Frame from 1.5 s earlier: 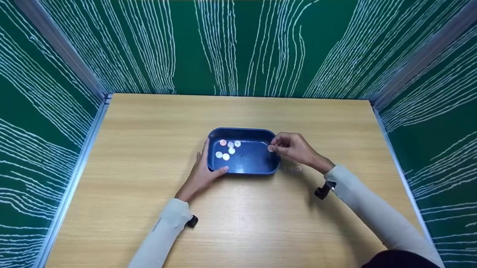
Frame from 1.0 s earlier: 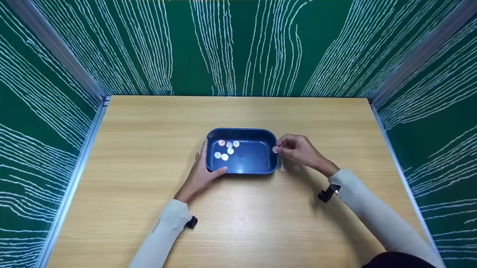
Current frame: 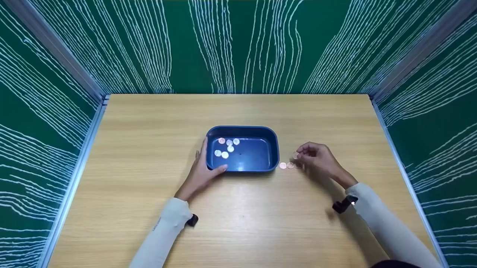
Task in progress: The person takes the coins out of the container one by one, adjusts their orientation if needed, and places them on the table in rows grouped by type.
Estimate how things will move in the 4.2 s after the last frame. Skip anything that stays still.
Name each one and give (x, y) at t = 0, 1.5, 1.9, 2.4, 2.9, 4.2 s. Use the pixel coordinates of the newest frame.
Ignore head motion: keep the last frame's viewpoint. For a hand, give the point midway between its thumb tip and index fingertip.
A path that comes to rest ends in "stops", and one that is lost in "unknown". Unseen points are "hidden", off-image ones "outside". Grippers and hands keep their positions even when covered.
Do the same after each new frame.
copper coin: (295, 156) (305, 165) stops
right hand: (306, 154) (316, 163) (315, 162) (307, 146) (291, 139) (253, 141)

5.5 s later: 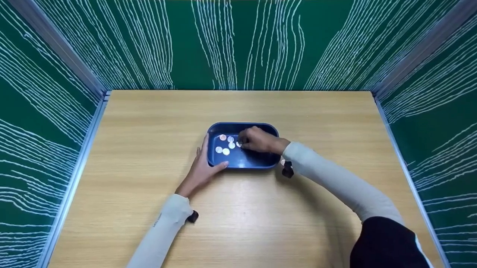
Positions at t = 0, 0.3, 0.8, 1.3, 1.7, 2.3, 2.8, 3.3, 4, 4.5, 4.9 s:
silver coin: (238, 144) (239, 145) (248, 144) (259, 142) (267, 139) (281, 140) (286, 147) (284, 152) stops
right hand: (248, 142) (249, 143) (254, 145) (268, 141) (277, 138) (292, 139) (297, 146) (294, 150) (293, 151) (293, 151) (298, 140)

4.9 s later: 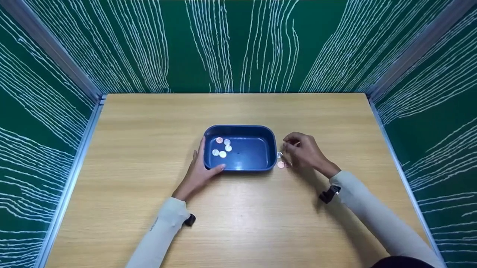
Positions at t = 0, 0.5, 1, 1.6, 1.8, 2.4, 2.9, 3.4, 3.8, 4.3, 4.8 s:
silver coin: (228, 148) (228, 148) (228, 148) (228, 148) (228, 148) (228, 148) (228, 148) (230, 151) (230, 152) (238, 152) (248, 152)
right hand: (294, 142) (287, 137) (273, 137) (256, 139) (252, 140) (242, 145) (239, 145) (240, 150) (239, 150) (246, 151) (257, 150)

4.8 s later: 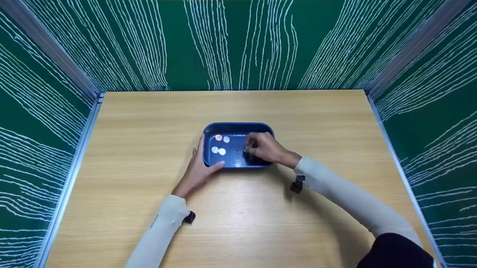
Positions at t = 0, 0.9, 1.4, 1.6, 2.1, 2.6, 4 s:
silver coin: (247, 149) (267, 143) (282, 143) (286, 144) (289, 150) (286, 152) hidden
right hand: (256, 147) (277, 141) (292, 142) (297, 143) (300, 149) (297, 150) (282, 140)

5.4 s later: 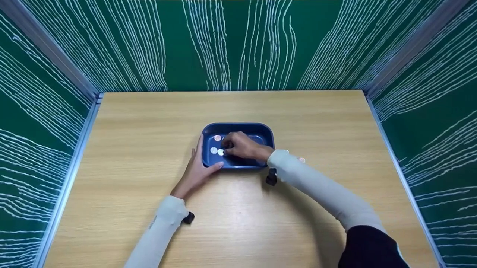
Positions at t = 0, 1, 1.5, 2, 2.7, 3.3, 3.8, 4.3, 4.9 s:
silver coin: (221, 152) (223, 155) (229, 155) (240, 151) (259, 148) (273, 146) (286, 147) (292, 153) (293, 152)
right hand: (231, 148) (231, 153) (239, 152) (249, 149) (269, 146) (283, 143) (296, 145) (302, 151) (303, 150)

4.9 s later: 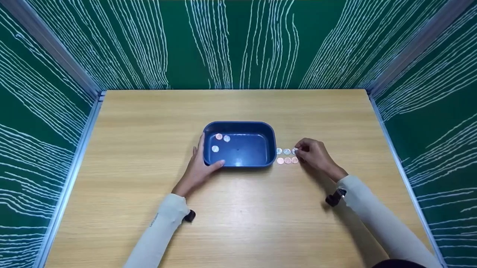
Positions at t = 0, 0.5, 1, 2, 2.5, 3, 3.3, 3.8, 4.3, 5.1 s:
right hand: (305, 149) (305, 148) (298, 138) (263, 135) (252, 137) (244, 138) (239, 138) (236, 137) (236, 140) (245, 150)

